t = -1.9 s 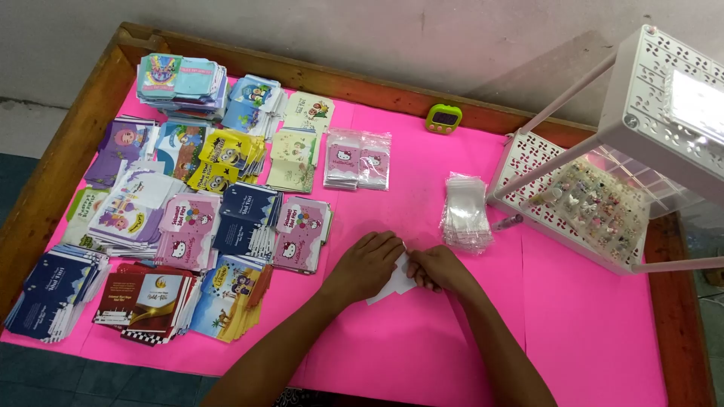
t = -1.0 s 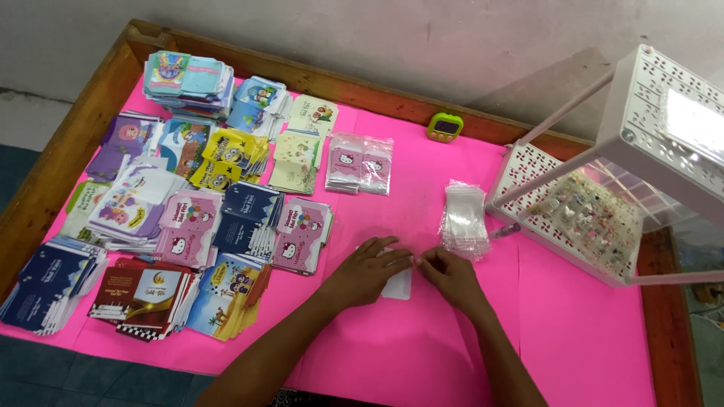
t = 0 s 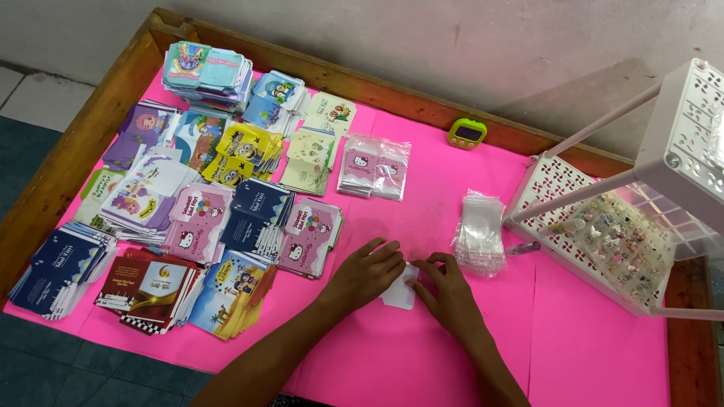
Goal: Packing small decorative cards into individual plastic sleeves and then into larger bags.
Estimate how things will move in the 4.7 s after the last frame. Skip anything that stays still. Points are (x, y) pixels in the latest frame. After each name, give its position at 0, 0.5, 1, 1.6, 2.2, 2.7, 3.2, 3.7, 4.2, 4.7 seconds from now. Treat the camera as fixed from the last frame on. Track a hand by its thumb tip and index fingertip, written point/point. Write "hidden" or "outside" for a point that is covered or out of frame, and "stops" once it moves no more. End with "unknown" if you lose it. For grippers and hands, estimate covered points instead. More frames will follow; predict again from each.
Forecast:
pink Hello Kitty card envelope: (399, 287) (402, 288) (403, 287) (403, 286) (402, 291) (399, 303) (396, 314) (401, 312) (410, 290) (397, 300)
left hand: (398, 268)/(401, 263) (391, 270)/(398, 264) (391, 273)/(397, 267) (397, 273)/(402, 266) (401, 269)/(403, 263) (402, 273)/(404, 271) (406, 279)/(406, 279) (401, 286)/(401, 285) (401, 278)/(402, 273) (402, 281)/(400, 279)
right hand: (414, 281)/(414, 262) (413, 284)/(416, 258) (414, 283)/(417, 265) (416, 276)/(419, 262) (412, 276)/(418, 262) (418, 273)/(416, 267) (414, 274)/(412, 281) (422, 270)/(417, 275) (438, 264)/(431, 267) (412, 279)/(409, 277)

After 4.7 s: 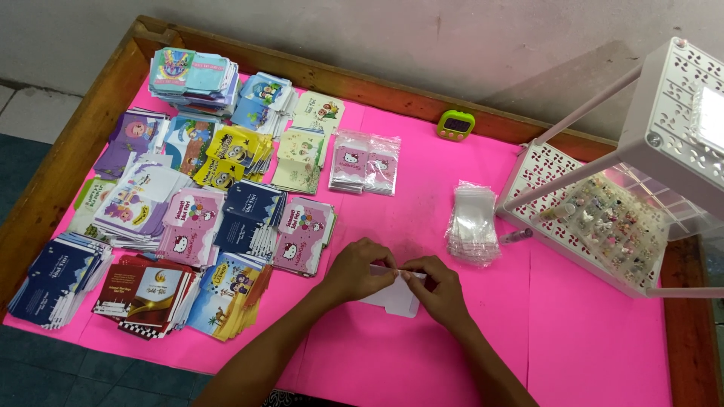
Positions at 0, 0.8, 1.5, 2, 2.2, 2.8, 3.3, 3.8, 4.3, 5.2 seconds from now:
pink Hello Kitty card envelope: (391, 293) (387, 291) (388, 297) (451, 243) (440, 255) (423, 230) (420, 238) (429, 246) (430, 249) (435, 253)
left hand: (395, 274)/(394, 272) (388, 271)/(387, 273) (391, 275)/(391, 273) (411, 272)/(399, 236) (404, 263)/(402, 258) (392, 248)/(390, 236) (399, 258)/(402, 246) (402, 262)/(407, 249) (404, 258)/(407, 250) (405, 266)/(410, 264)
right hand: (406, 272)/(402, 270) (417, 278)/(416, 279) (405, 282)/(400, 277) (423, 253)/(420, 267) (418, 265)/(422, 264) (460, 252)/(440, 244) (431, 256)/(436, 238) (418, 264)/(427, 243) (411, 270)/(424, 255) (410, 272)/(422, 259)

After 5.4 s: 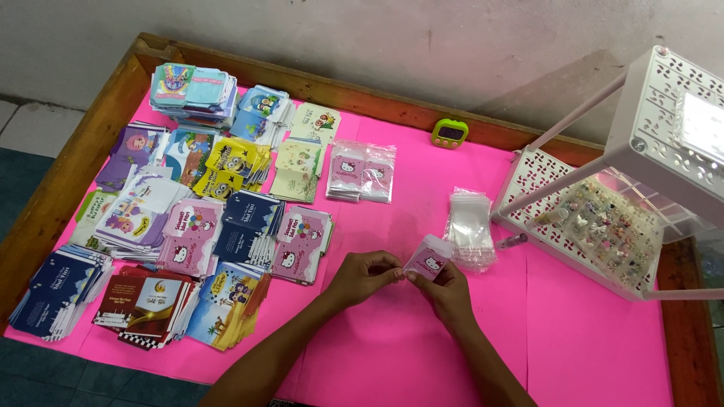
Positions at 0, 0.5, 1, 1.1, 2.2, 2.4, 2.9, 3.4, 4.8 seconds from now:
pink Hello Kitty card envelope: (429, 259) (428, 261) (421, 257) (420, 257) (412, 249) (412, 251) (412, 250) (411, 251) (413, 269)
left hand: (399, 271)/(403, 269) (400, 274)/(403, 271) (393, 270)/(396, 270) (394, 271)/(395, 271) (390, 260)/(391, 255) (391, 261)/(392, 256) (390, 262)/(391, 256) (391, 263)/(392, 258) (391, 277)/(393, 271)
right hand: (403, 277)/(415, 264) (404, 279)/(414, 267) (405, 275)/(411, 262) (404, 275)/(410, 263) (405, 274)/(413, 263) (407, 275)/(418, 264) (404, 277)/(414, 264) (405, 280)/(416, 268) (417, 266)/(420, 276)

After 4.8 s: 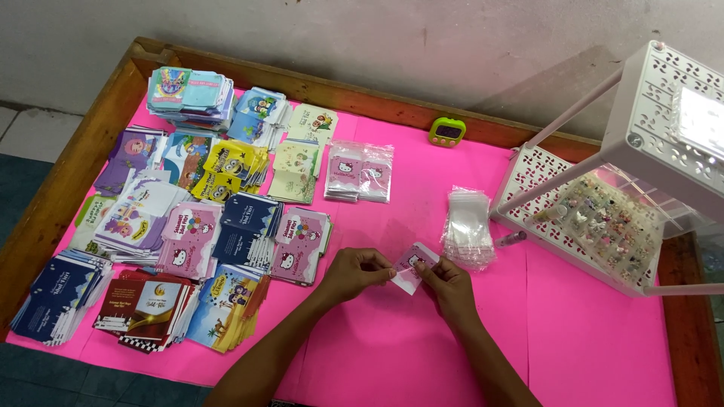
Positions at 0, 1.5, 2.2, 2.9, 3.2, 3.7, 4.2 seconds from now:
pink Hello Kitty card envelope: (413, 268) (396, 300) (383, 271) (384, 271) (401, 281) (390, 296) (385, 307)
left hand: (391, 276)/(393, 270) (400, 275)/(397, 275) (376, 246)/(377, 248) (371, 250)/(372, 254) (382, 271)/(381, 273) (395, 280)/(389, 281) (396, 280)/(385, 283)
right hand: (418, 265)/(420, 275) (403, 281)/(397, 282) (408, 270)/(409, 265) (411, 265)/(407, 258) (418, 262)/(412, 264) (407, 274)/(401, 270) (398, 279)/(396, 285)

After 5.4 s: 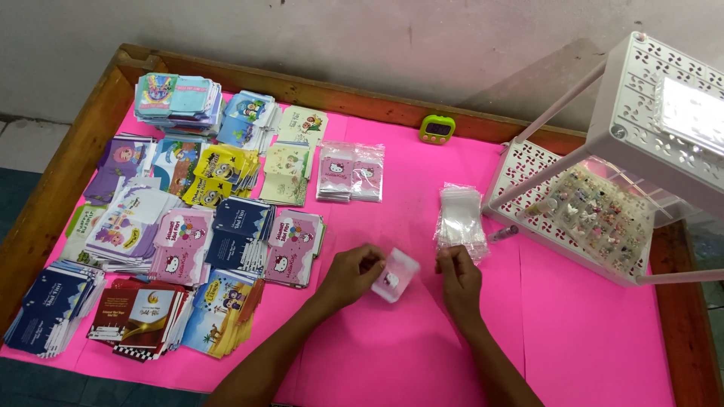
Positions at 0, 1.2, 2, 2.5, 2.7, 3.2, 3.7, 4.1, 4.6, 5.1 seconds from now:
pink Hello Kitty card envelope: (394, 276) (396, 270) (401, 273) (398, 269) (400, 272) (393, 257) (391, 259) (399, 250) stops
clear plastic sleeve: (458, 220) (382, 246) (365, 232) (368, 239) (390, 252) (383, 251) (389, 255) (400, 248) (407, 257) (411, 261)
left hand: (382, 264)/(383, 260) (389, 259)/(389, 240) (367, 236)/(375, 236) (378, 246)/(387, 244) (385, 256)/(385, 239) (376, 245)/(375, 231) (388, 259)/(382, 235) (380, 250)/(377, 246) (387, 258)/(390, 245) (386, 255)/(387, 250)
right hand: (445, 253)/(438, 263) (403, 278)/(395, 267) (407, 272)/(411, 258) (409, 268)/(411, 259) (410, 271)/(415, 256) (409, 270)/(410, 264) (408, 271)/(407, 267) (416, 266)/(421, 259) (419, 265)/(420, 251) (417, 267)/(420, 258)

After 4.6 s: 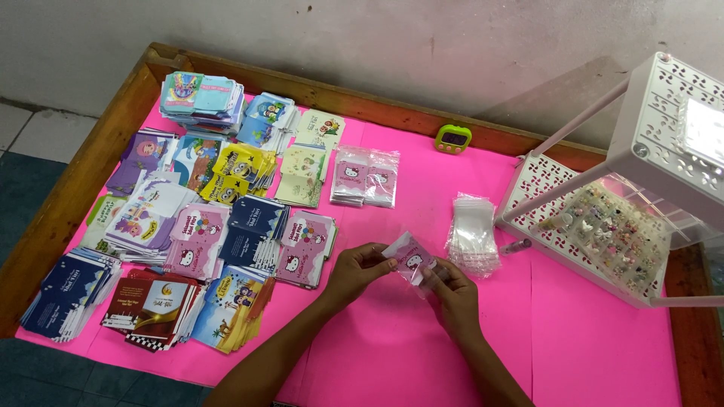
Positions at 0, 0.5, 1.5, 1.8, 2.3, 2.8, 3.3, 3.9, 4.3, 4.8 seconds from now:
pink Hello Kitty card envelope: (409, 258) (411, 260) (413, 258) (411, 260) (404, 250) (406, 261) (411, 273) (415, 255) (420, 260) (423, 263)
clear plastic sleeve: (414, 265) (418, 269) (420, 267) (418, 268) (405, 255) (413, 246) (416, 265) (417, 245) (424, 250) (425, 255)
left hand: (395, 264)/(397, 252) (394, 261)/(394, 256) (390, 257)/(390, 252) (385, 256)/(382, 259) (383, 256)/(383, 250) (409, 280)/(403, 266) (409, 297)/(406, 279) (397, 268)/(395, 265) (401, 273)/(399, 271) (401, 274)/(400, 270)
right hand: (426, 273)/(427, 259) (424, 276)/(427, 267) (427, 278)/(435, 268) (420, 285)/(431, 271) (455, 260)/(437, 255) (412, 281)/(418, 286) (437, 269)/(436, 268) (423, 273)/(425, 274) (410, 280)/(417, 265) (411, 281)/(419, 265)

